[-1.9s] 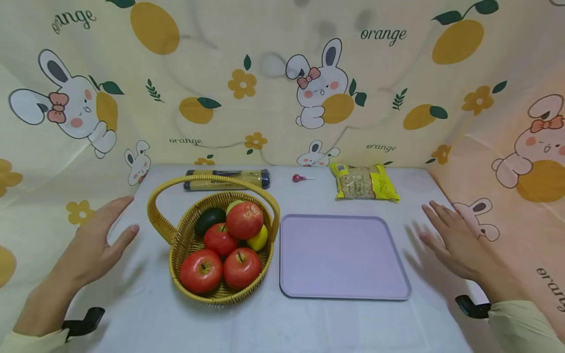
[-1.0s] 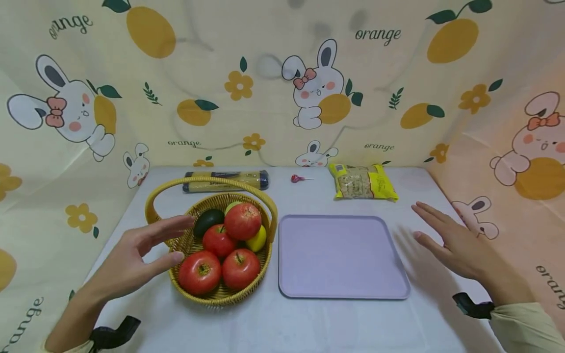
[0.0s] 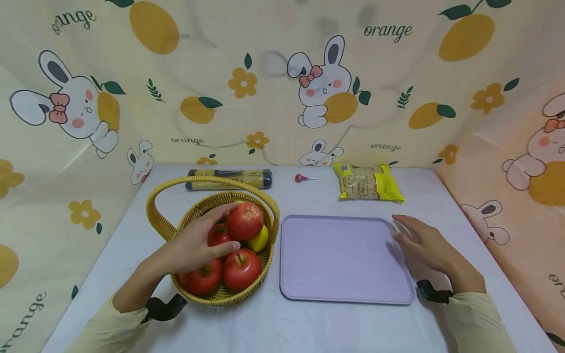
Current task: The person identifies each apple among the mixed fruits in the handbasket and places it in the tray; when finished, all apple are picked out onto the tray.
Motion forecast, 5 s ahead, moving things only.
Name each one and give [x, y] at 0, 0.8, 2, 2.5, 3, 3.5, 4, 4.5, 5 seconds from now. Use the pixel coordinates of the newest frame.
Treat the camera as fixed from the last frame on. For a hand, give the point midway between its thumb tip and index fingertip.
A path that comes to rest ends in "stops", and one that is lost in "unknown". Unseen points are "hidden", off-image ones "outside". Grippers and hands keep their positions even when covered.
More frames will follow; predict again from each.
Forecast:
red apple with yellow streaks: [245, 222] [250, 222] [239, 236] [298, 242] [356, 216] [379, 216] [368, 221] [363, 229] [369, 234]
left hand: [245, 224] [255, 217] [250, 232] [310, 239] [370, 211] [390, 210] [378, 217] [371, 225] [375, 231]

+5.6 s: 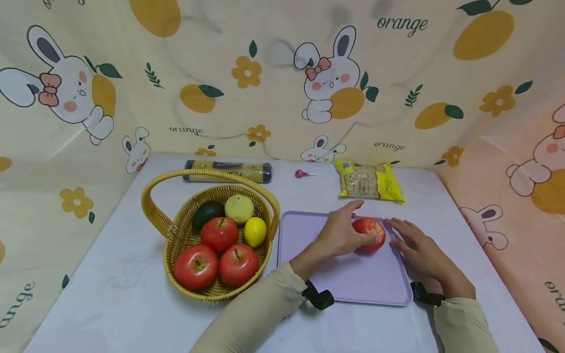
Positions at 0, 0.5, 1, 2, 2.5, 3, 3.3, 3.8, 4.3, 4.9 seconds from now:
large red apple: [196, 268] [196, 268] [196, 268] [196, 268] [198, 267] [203, 250] [234, 251] [299, 265] [348, 265] [386, 274]
left hand: [377, 220] [391, 244] [309, 264] [208, 264] [212, 264] [216, 247] [243, 246] [308, 261] [358, 260] [395, 268]

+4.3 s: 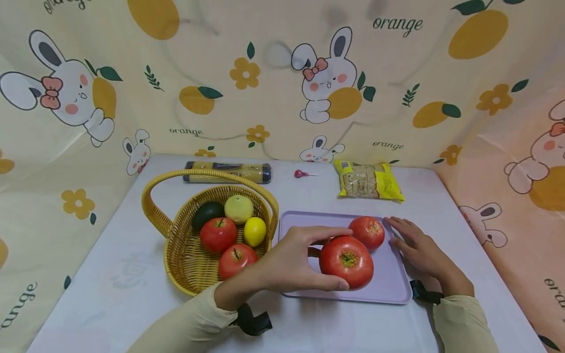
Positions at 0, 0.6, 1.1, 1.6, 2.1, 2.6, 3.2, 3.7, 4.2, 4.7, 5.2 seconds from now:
large red apple: [346, 263] [384, 272] [381, 274] stops
left hand: [356, 258] [393, 266] [391, 269] [391, 270] [383, 268] [365, 276] [277, 256] [218, 233] [216, 233] [227, 231] [227, 229]

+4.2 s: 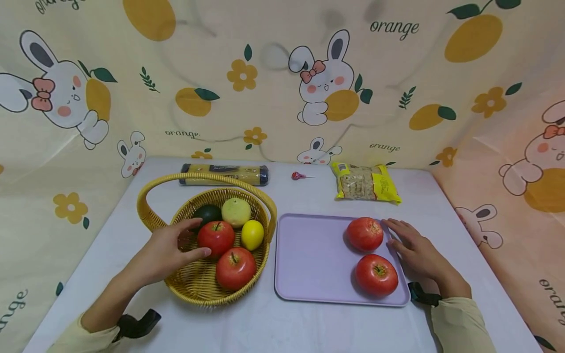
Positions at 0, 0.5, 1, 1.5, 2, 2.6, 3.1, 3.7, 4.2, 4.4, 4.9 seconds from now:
deep red apple: [216, 239] [216, 238] [216, 237] [215, 231] [240, 237] [294, 257] [334, 260] [344, 238] [329, 227] stops
left hand: [213, 236] [224, 234] [224, 233] [225, 229] [247, 236] [302, 256] [343, 258] [354, 232] [337, 222] stops

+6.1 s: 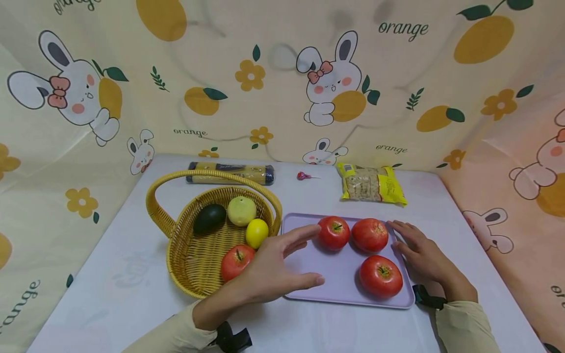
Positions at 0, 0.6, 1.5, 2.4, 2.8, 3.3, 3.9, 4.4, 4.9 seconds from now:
light red apple: [237, 263] [237, 263] [240, 265] [239, 262] [240, 256] [263, 258] [312, 270] [331, 269] [335, 269]
left hand: [328, 251] [248, 255] [246, 261] [249, 258] [248, 252] [271, 256] [323, 269] [342, 266] [346, 263]

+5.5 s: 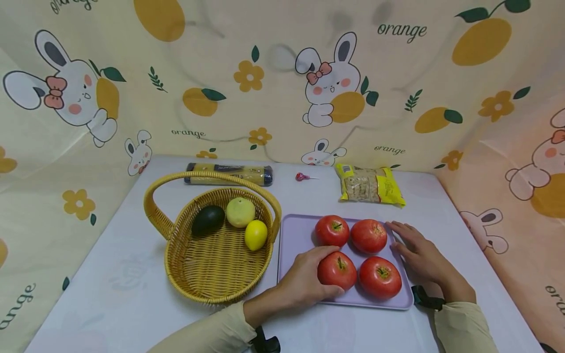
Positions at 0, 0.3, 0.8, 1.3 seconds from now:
left hand: [346, 268] [344, 267] [317, 256] [173, 185]

